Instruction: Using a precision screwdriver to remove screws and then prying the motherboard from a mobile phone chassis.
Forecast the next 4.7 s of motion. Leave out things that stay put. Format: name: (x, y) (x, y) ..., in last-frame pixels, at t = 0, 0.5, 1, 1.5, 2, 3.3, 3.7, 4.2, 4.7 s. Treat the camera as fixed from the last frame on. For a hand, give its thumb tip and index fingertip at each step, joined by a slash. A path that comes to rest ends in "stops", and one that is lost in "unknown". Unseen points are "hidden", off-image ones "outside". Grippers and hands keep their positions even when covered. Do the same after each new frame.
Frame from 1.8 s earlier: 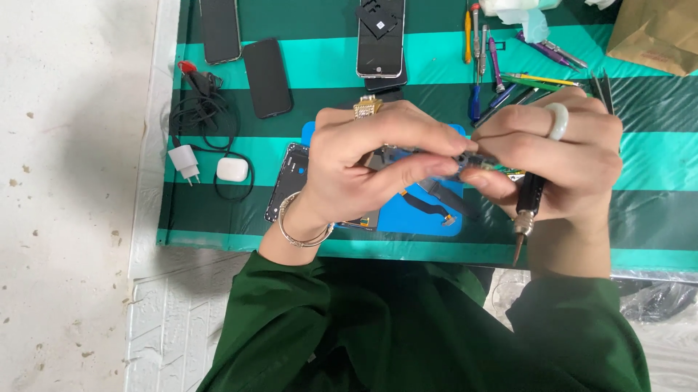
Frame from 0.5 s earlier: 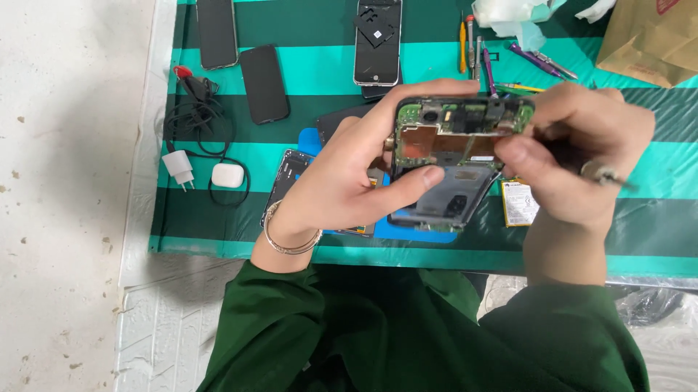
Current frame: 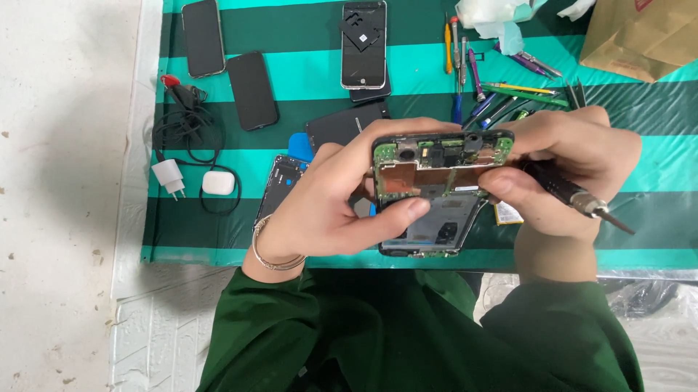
phone chassis with green motherboard: (434, 187) (433, 181) (435, 173) (422, 173) (421, 185) (420, 182) (422, 179) (418, 169) (380, 159)
black precision screwdriver: (576, 197) (544, 226) (531, 214) (492, 205) (508, 220) (495, 218) (497, 208) (568, 201) (476, 90)
small metal bracket: (487, 157) (486, 144) (476, 143) hidden hidden (459, 146) (460, 144) (499, 154) hidden
small black camera module: (472, 142) (472, 133) (472, 130) hidden hidden hidden hidden (454, 118) (412, 95)
left hand: (425, 200)/(436, 129) (425, 198)/(430, 127) (425, 193)/(433, 130) (415, 184)/(425, 126) (419, 195)/(427, 137) (414, 190)/(422, 136) (419, 196)/(424, 134) (415, 179)/(419, 125) (377, 173)/(365, 110)
right hand: (486, 175)/(493, 153) (482, 159)/(509, 150) (474, 147)/(494, 139) (476, 159)/(470, 117) (481, 163)/(470, 136) (469, 154)/(473, 132) (467, 143)/(473, 137) (497, 164)/(519, 152) (451, 113)/(452, 102)

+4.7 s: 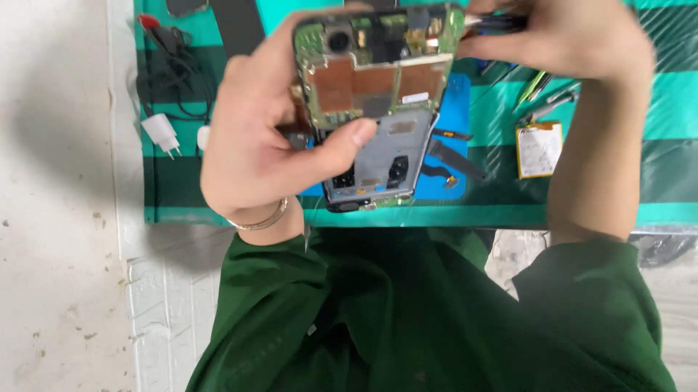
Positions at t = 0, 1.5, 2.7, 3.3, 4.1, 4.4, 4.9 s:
phone chassis with green motherboard: (376, 107) (417, 103) (409, 117) (433, 111) (459, 97) (464, 84) (472, 91)
black precision screwdriver: (496, 22) (575, 128) (528, 161) (502, 211) (546, 196) (551, 183) (594, 171)
small black camera module: (417, 19) hidden (435, 57) hidden hidden hidden hidden
left hand: (374, 125)/(357, 42) (404, 118)/(428, 59) (428, 99)/(441, 41) (457, 126)/(481, 75) (477, 122)/(493, 52) (479, 110)/(496, 37) (481, 99)/(504, 47)
right hand: (464, 54)/(467, 40) (457, 94)/(471, 74) (449, 94)/(469, 77) (491, 108)/(499, 99) (490, 101)/(515, 89) (499, 84)/(519, 73) (497, 78)/(526, 75)

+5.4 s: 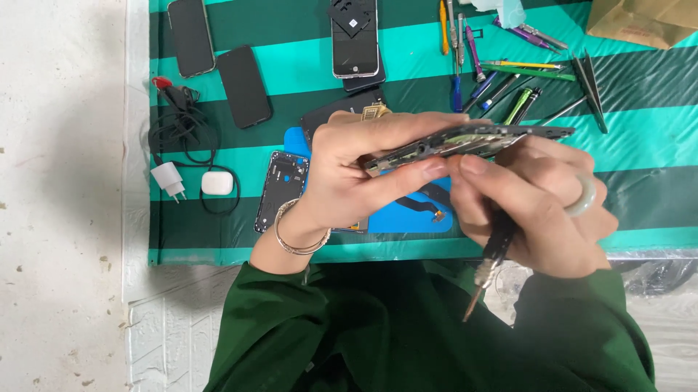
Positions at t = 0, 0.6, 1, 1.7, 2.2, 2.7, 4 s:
phone chassis with green motherboard: (464, 142) (495, 138) (482, 111) (459, 102) (454, 112) (446, 143) (392, 65)
black precision screwdriver: (491, 259) (506, 270) (508, 260) (547, 240) (531, 222) (479, 238) (552, 240)
small black camera module: hidden hidden hidden hidden (465, 159) (458, 157) (504, 155)
left hand: (444, 168)/(453, 125) (446, 180)/(461, 157) (455, 174)/(463, 151) (452, 164)/(460, 143) (442, 147)/(459, 133) (430, 144)/(457, 121) (423, 165)/(427, 162)
right hand: (458, 166)/(472, 156) (455, 182)/(470, 174) (458, 175)/(478, 164) (463, 169)/(485, 171) (463, 150)/(485, 157) (452, 177)/(476, 160) (507, 165)/(530, 146)

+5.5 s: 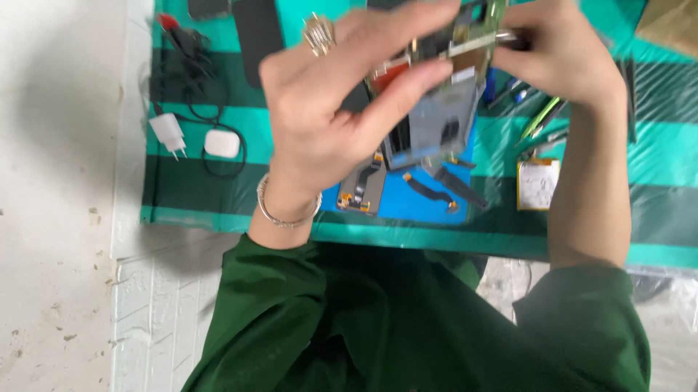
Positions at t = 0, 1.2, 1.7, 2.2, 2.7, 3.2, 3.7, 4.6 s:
phone chassis with green motherboard: (434, 93) (501, 123) (480, 113) (509, 121) (518, 124) (529, 103) (524, 117) (516, 124)
black precision screwdriver: (515, 39) (609, 188) (587, 200) (539, 241) (564, 246) (594, 226) (579, 242) (567, 226)
left hand: (446, 60)/(437, 14) (485, 157)/(486, 115) (457, 110)/(459, 63) (500, 150)/(500, 113) (505, 167)/(506, 134) (507, 155)/(519, 123) (504, 164)/(511, 130) (509, 155)/(512, 126)
right hand: (484, 46)/(494, 56) (524, 127)/(540, 84) (520, 117)/(567, 80) (498, 145)/(520, 135) (516, 150)/(528, 139) (527, 130)/(536, 137) (526, 139)/(534, 141) (518, 133)/(522, 147)

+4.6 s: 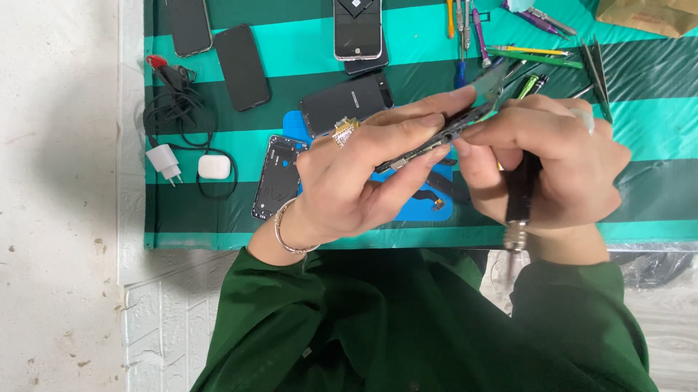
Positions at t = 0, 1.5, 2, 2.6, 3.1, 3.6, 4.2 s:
phone chassis with green motherboard: (453, 125) (467, 118) (496, 137) (510, 118) (517, 107) (518, 134) (449, 128)
black precision screwdriver: (518, 216) (537, 218) (500, 271) (480, 260) (515, 257) (494, 267) (509, 168)
left hand: (446, 154)/(437, 128) (444, 150)/(439, 121) (415, 146)/(417, 121) (415, 168)/(429, 139) (430, 166)/(433, 154) (410, 173)/(424, 149) (426, 145)/(428, 124)
right hand: (461, 133)/(470, 146) (463, 140)/(486, 125) (481, 150)/(480, 161) (442, 165)/(490, 208) (450, 176)/(466, 179) (450, 189)/(444, 175) (444, 147)/(447, 112)

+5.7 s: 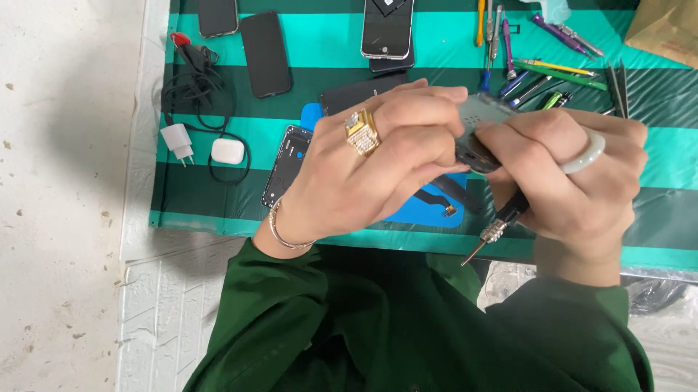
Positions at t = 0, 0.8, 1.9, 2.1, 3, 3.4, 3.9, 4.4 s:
phone chassis with green motherboard: (480, 131) (461, 152) (485, 192) (491, 194) (484, 225) (455, 224) (458, 219) (481, 173)
black precision screwdriver: (499, 223) (494, 222) (570, 166) (594, 128) (581, 208) (567, 215) (562, 222) (513, 244)
left hand: (461, 156)/(444, 146) (449, 157)/(419, 152) (429, 164)/(432, 137) (424, 146)/(447, 123) (436, 196)/(457, 178) (434, 216)/(449, 198) (437, 228)/(442, 199) (452, 170)/(449, 147)
right hand: (486, 172)/(485, 130) (468, 176)/(481, 149) (472, 165)/(487, 168) (480, 151)/(479, 165) (482, 208)/(512, 205) (482, 217)/(479, 207) (480, 219)/(484, 205) (464, 175)/(487, 169)

